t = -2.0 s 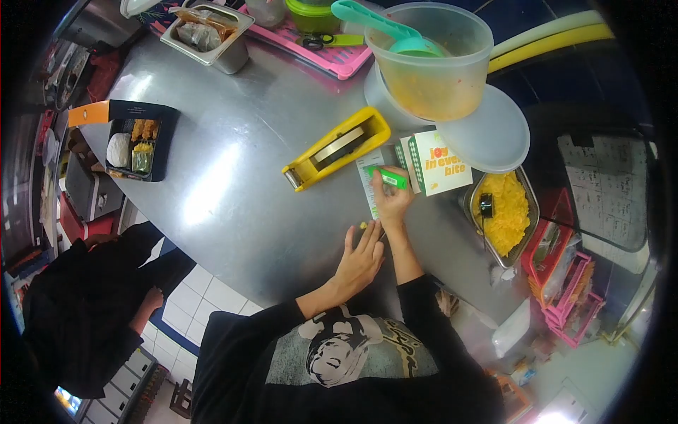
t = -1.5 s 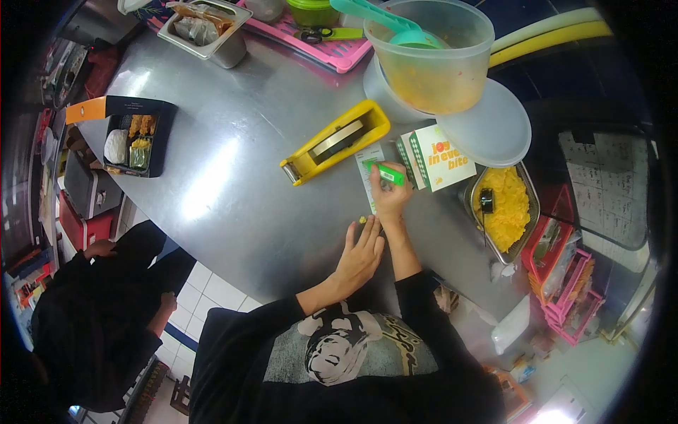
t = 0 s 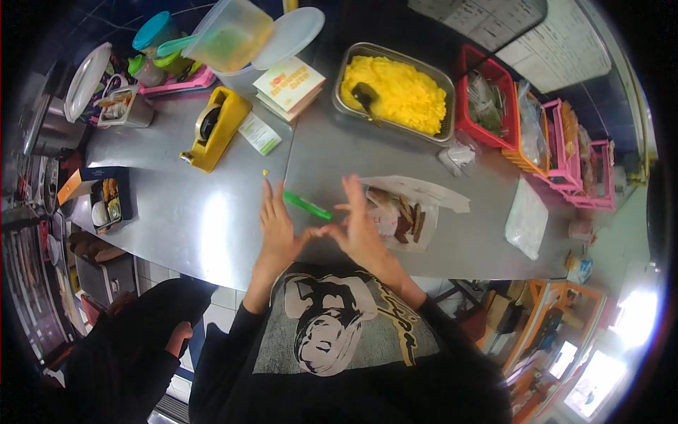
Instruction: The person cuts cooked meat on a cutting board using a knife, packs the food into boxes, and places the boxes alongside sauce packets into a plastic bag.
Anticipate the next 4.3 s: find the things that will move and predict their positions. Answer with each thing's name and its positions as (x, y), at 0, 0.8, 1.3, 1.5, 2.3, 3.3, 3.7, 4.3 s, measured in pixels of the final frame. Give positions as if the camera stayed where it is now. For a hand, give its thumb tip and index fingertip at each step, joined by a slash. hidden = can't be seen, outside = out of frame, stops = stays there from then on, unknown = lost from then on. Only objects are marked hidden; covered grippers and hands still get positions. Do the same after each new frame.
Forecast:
orange Mang Katsu box: (405, 215) (396, 220) (386, 230) (395, 227) (391, 220) hidden hidden (396, 223)
left hand: (317, 224)/(296, 190) (373, 194)/(385, 177) (352, 247)/(364, 220) (382, 227)/(366, 200) (368, 267)/(389, 227) (301, 222)/(287, 183) (290, 219)/(272, 182) (354, 256)/(350, 221)
right hand: (327, 223)/(343, 190) (451, 226)/(447, 214) (421, 242)/(423, 225) (416, 240)/(424, 217) (412, 243)/(403, 221) (191, 148)/(194, 146) (184, 169)/(191, 168) (192, 170)/(194, 174)

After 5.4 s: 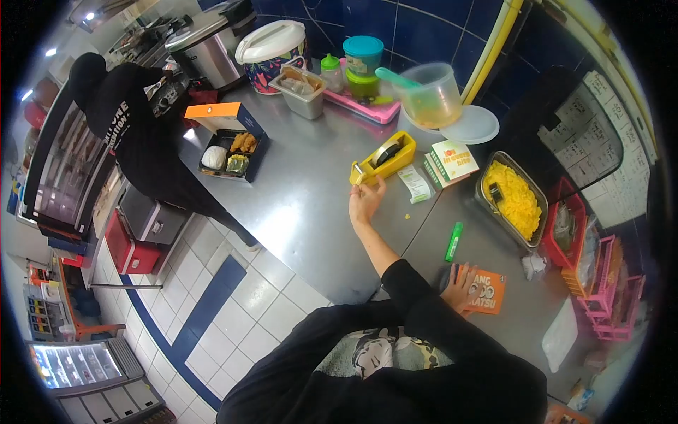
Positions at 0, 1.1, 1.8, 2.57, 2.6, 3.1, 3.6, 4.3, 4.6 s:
orange Mang Katsu box: (479, 290) (482, 284) (476, 277) (476, 272) (476, 273) (531, 320) stops
white 'joy in every bite' food box: hidden hidden hidden hidden hidden (508, 277) (508, 277) (412, 248) (384, 236)
left hand: (465, 315)/(475, 287) (466, 307)/(477, 280) (474, 297)/(481, 270) (469, 296)/(488, 284) (469, 296)/(488, 283) (523, 332)/(538, 318) (469, 315)/(464, 303) (383, 265)/(372, 250) (372, 282)/(368, 279)
right hand: (352, 186)/(353, 190) (432, 238)/(432, 245) (481, 300)/(474, 310) (527, 311)/(526, 310) (541, 314)/(541, 309) (573, 287)/(573, 284) (550, 285)/(551, 281) (543, 289)/(546, 285) (542, 260)/(544, 253)

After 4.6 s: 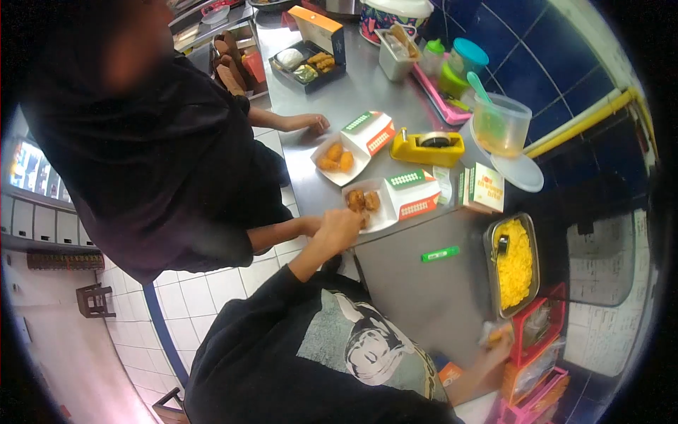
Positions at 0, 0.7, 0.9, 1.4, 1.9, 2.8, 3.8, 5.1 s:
green highlighter: (440, 253) (440, 253) (440, 253) (440, 253) (438, 266) (457, 244) (452, 203) (455, 212)
sauce packet: hidden hidden hidden (379, 194) (357, 200) stops
left hand: (353, 234)/(350, 230) (323, 220)/(326, 196) (315, 225)/(319, 202) (340, 228)/(331, 220) (366, 246)/(374, 229) (401, 272)/(394, 265) (422, 239)/(428, 229) (423, 240)/(428, 227)
right hand: (504, 332)/(509, 328) (346, 161)/(344, 155) (342, 149)/(343, 138) (367, 181)/(380, 180) (437, 268)/(440, 257) (467, 235)/(462, 236) (450, 197)/(454, 195) (454, 203)/(454, 205)

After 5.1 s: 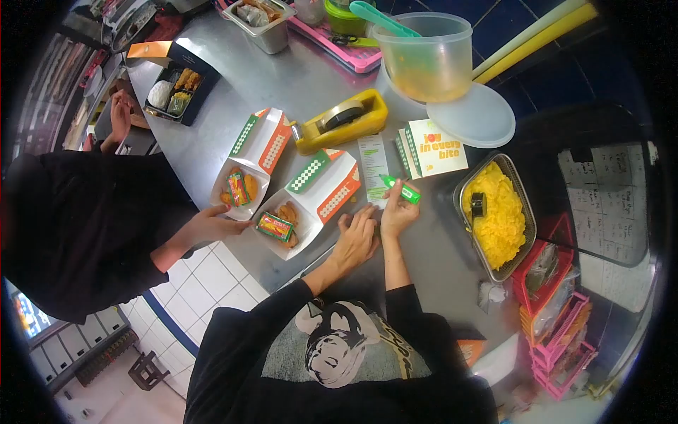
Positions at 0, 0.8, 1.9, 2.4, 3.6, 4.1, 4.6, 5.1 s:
green highlighter: (403, 190) (408, 199) (419, 272) (397, 290) stops
white 'joy in every bite' food box: (307, 202) (307, 202) (301, 215) (309, 266) (292, 269) (291, 271) (291, 270) (296, 286)
left hand: (374, 237)/(373, 223) (373, 233)/(372, 222) (370, 244)/(350, 214) (315, 304)/(314, 301) (273, 283)/(265, 265) (279, 274)/(276, 248) (277, 273)/(266, 252) (281, 300)/(270, 278)
right hand: (395, 182)/(398, 183) (402, 192)/(403, 192) (421, 265)/(439, 253) (355, 263)/(348, 238) (302, 277)/(305, 248) (305, 281)/(300, 250) (305, 279)/(303, 253) (313, 294)/(306, 272)

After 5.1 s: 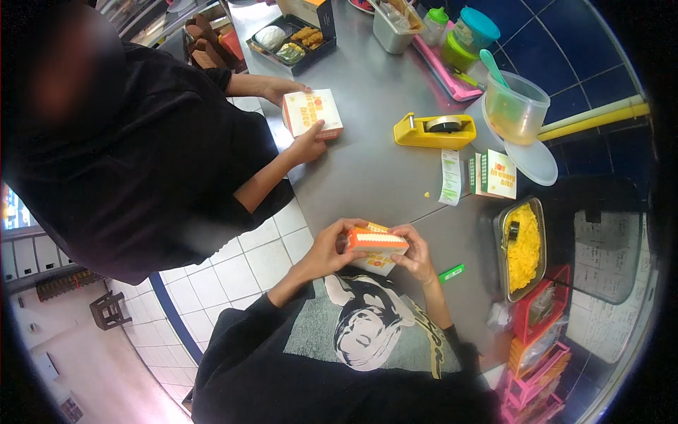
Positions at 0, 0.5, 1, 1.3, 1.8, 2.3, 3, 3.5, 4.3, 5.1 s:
white 'joy in every bite' food box: (375, 248) (371, 260) (365, 258) (344, 244) (320, 249) (319, 252) (365, 287) (357, 271) (357, 214) (357, 214)
paper order receipt: (450, 176) (450, 176) (450, 176) (450, 176) (450, 176) (450, 176) (450, 176) (451, 175) (407, 176) (349, 207)
left hand: (363, 256)/(359, 231) (367, 263)/(359, 242) (357, 244)/(353, 228) (337, 223)/(333, 219) (313, 233)/(307, 228) (315, 239)/(308, 231) (358, 290)/(360, 260) (354, 259)/(359, 246) (335, 207)/(330, 192) (356, 230)/(355, 200)
right hand: (391, 258)/(393, 236) (389, 268)/(387, 243) (383, 259)/(383, 239) (416, 164)/(411, 160) (422, 119)/(415, 116) (405, 128)/(403, 131) (372, 272)/(373, 252) (453, 179)/(465, 185) (412, 199)/(418, 183) (408, 146)/(408, 133)

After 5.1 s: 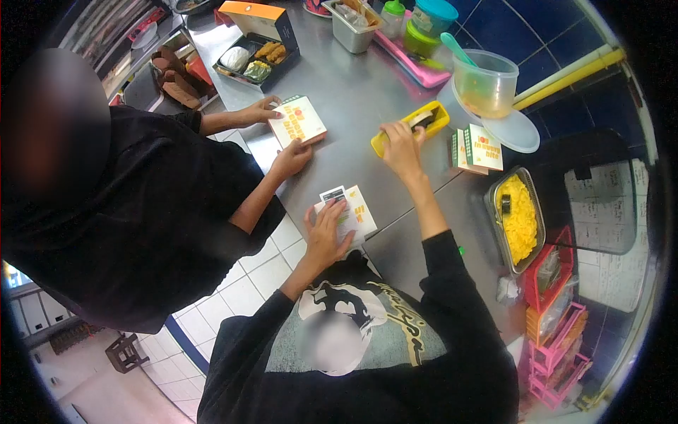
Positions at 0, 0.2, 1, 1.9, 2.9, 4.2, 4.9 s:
green highlighter: (461, 250) (461, 250) (461, 250) (449, 260) (456, 257) stops
white 'joy in every bite' food box: (347, 216) (347, 216) (347, 216) (347, 216) (412, 252) (433, 277) (433, 277)
paper order receipt: (339, 212) (342, 214) (345, 217) (348, 222) (403, 253) hidden (468, 362)
left hand: (350, 233)/(343, 204) (355, 234)/(343, 201) (355, 234)/(337, 202) (353, 243)/(345, 207) (407, 254)/(390, 227) (491, 374)/(490, 372) (490, 372)/(490, 371)
right hand: (386, 142)/(383, 129) (409, 140)/(414, 140) (387, 163)/(387, 171) (453, 254)/(463, 256) (427, 321)/(434, 313) outside outside

